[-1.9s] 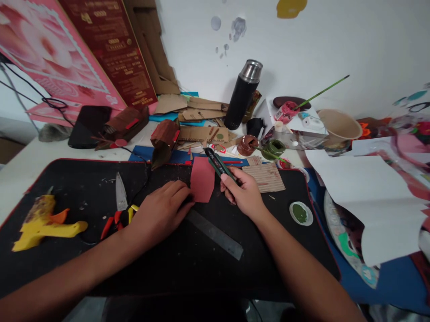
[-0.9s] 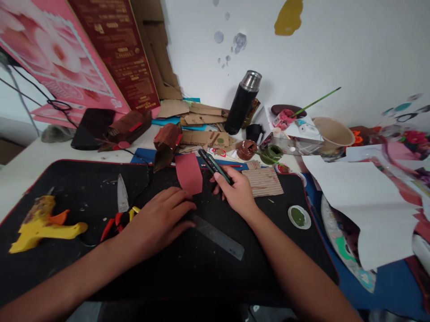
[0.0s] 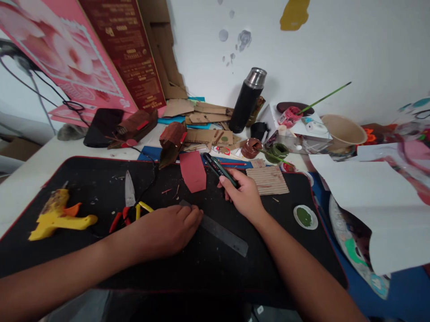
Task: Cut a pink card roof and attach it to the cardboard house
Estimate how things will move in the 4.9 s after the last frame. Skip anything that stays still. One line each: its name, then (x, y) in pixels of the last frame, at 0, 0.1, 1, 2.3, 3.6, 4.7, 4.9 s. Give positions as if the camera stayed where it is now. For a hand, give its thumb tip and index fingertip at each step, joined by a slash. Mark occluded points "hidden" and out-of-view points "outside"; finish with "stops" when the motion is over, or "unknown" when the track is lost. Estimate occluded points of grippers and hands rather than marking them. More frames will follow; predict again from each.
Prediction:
metal ruler: (215, 229) (216, 228) (208, 224) stops
black utility knife: (220, 171) (221, 171) (221, 172) (209, 170) (209, 171) (213, 178) (220, 186)
left hand: (187, 223)/(201, 217) (189, 226)/(202, 218) (183, 202)/(205, 196) (186, 202)/(201, 194) (188, 201)/(202, 194) stops
right hand: (221, 176)/(217, 173) (221, 176)/(217, 173) (220, 178)/(216, 173) (210, 175)/(206, 173) (210, 176)/(205, 174) (214, 183)/(209, 183) (221, 192)/(217, 193)

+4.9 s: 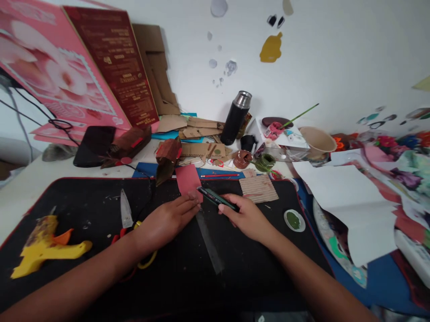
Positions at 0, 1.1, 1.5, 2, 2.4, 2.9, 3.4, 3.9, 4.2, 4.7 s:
black utility knife: (218, 199) (216, 205) (215, 205) (214, 204) (214, 205) (205, 205) (204, 206) (204, 208) stops
right hand: (219, 205)/(215, 205) (219, 212)/(214, 200) (218, 213)/(215, 201) (217, 212)/(215, 199) (216, 213)/(215, 199) (219, 214)/(212, 197) (217, 215)/(211, 198) (218, 220)/(211, 200) (219, 220)/(212, 200) (221, 225)/(213, 203)

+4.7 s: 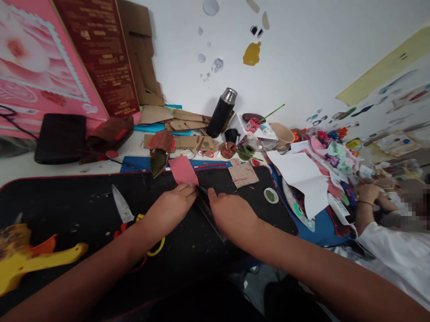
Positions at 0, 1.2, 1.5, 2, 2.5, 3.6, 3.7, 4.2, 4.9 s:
black utility knife: (204, 195) (205, 190) (204, 189) (205, 191) (204, 194) (205, 197) (206, 198) (208, 201) (203, 173)
right hand: (221, 204)/(209, 189) (216, 197)/(211, 188) (215, 196)/(210, 188) (211, 199)/(210, 192) (218, 203)/(209, 187) (222, 211)/(210, 191) (223, 212)/(211, 192) (225, 217)/(214, 197) (205, 183)/(200, 170)

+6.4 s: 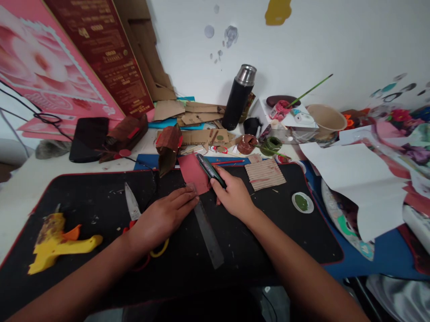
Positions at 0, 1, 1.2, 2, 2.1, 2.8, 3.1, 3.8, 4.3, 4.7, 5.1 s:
black utility knife: (211, 171) (211, 171) (212, 171) (217, 189) (218, 192) (214, 201) (214, 200) stops
right hand: (212, 180)/(207, 167) (212, 179)/(208, 167) (212, 179)/(208, 167) (219, 200)/(212, 184) (221, 203)/(213, 187) (219, 212)/(212, 196) stops

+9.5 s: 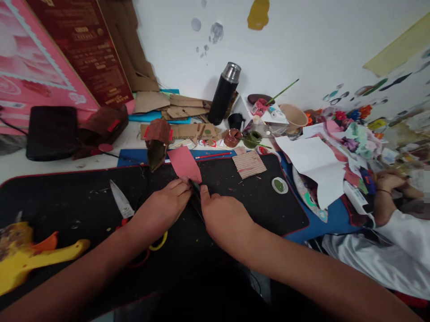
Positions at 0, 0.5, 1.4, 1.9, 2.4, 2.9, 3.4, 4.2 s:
black utility knife: (196, 191) (198, 193) (201, 196) (204, 197) (203, 194) (203, 194) (200, 195) (204, 199)
right hand: (212, 205)/(201, 186) (214, 209)/(203, 190) (219, 214)/(206, 192) (218, 209)/(210, 191) (217, 205)/(209, 190) (215, 205)/(209, 190) (217, 212)/(206, 190) (222, 217)/(208, 195)

